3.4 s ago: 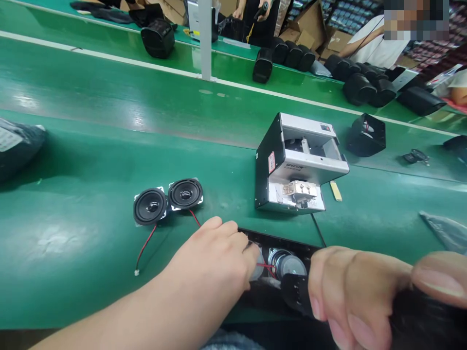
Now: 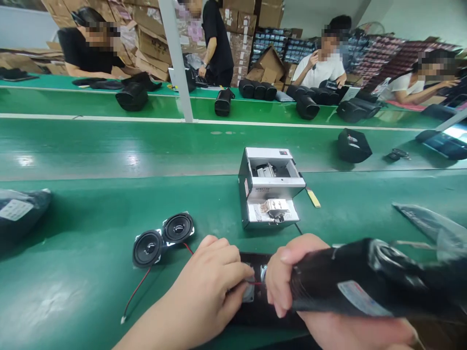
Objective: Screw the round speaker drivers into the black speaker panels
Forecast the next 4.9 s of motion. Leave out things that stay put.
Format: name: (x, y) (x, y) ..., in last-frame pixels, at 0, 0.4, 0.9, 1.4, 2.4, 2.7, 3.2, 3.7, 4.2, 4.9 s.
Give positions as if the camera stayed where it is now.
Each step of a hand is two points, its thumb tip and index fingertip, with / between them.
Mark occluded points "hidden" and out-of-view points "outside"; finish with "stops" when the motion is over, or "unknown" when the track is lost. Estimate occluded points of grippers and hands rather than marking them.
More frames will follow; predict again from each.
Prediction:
black electric screwdriver: hidden hidden hidden hidden (419, 217) (413, 222) (411, 217) (395, 216) (393, 217) (408, 215)
left hand: (244, 277)/(256, 285) (249, 296)/(260, 287) (252, 281)/(250, 293) (248, 267)/(254, 281) (246, 265)/(244, 268) (251, 261)/(248, 262) (248, 268)/(239, 275) (253, 267)/(241, 273) (288, 273)/(274, 276) (234, 305)/(247, 289)

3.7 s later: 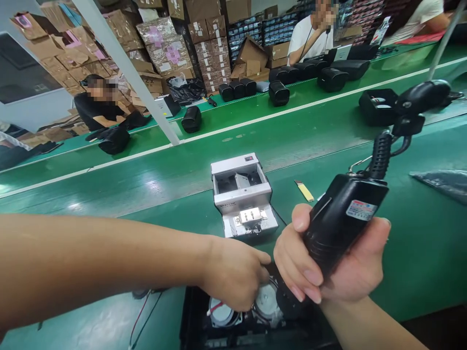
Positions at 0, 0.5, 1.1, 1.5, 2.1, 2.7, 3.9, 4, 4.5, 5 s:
black electric screwdriver: (336, 228) (334, 230) (335, 235) (285, 211) (275, 197) (295, 199) (272, 258) (286, 245) (291, 218) (291, 218)
round speaker driver with red wire: (223, 308) (223, 308) (227, 310) (202, 216) (232, 209) (218, 168) (179, 313) (176, 327) (175, 319) (222, 315)
left hand: (238, 285)/(217, 297) (262, 292)/(247, 299) (220, 328)/(231, 311) (196, 217)/(208, 214) (227, 205)/(242, 207) (196, 152)/(210, 166) unknown
right hand: (389, 218)/(307, 227) (390, 218)/(303, 227) (387, 234)/(302, 216) (248, 211)/(258, 190) (243, 197)/(254, 180) (254, 198)/(266, 180) (264, 281)/(259, 260) (269, 250)/(268, 227) (253, 304)/(241, 302) (273, 317)/(272, 331)

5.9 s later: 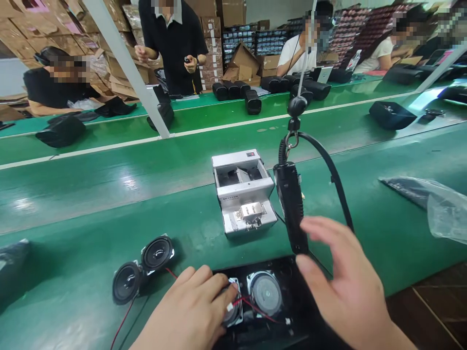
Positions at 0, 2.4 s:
black electric screwdriver: (292, 206) (256, 258)
round speaker driver with red wire: (228, 302) (240, 302)
left hand: (212, 319)/(235, 294) (227, 326)/(240, 294)
right hand: (297, 255)/(300, 225) (293, 250)/(264, 234)

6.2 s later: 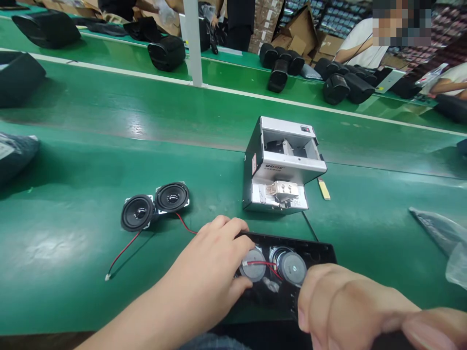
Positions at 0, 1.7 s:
left hand: (243, 278)/(253, 255) (268, 277)/(262, 272)

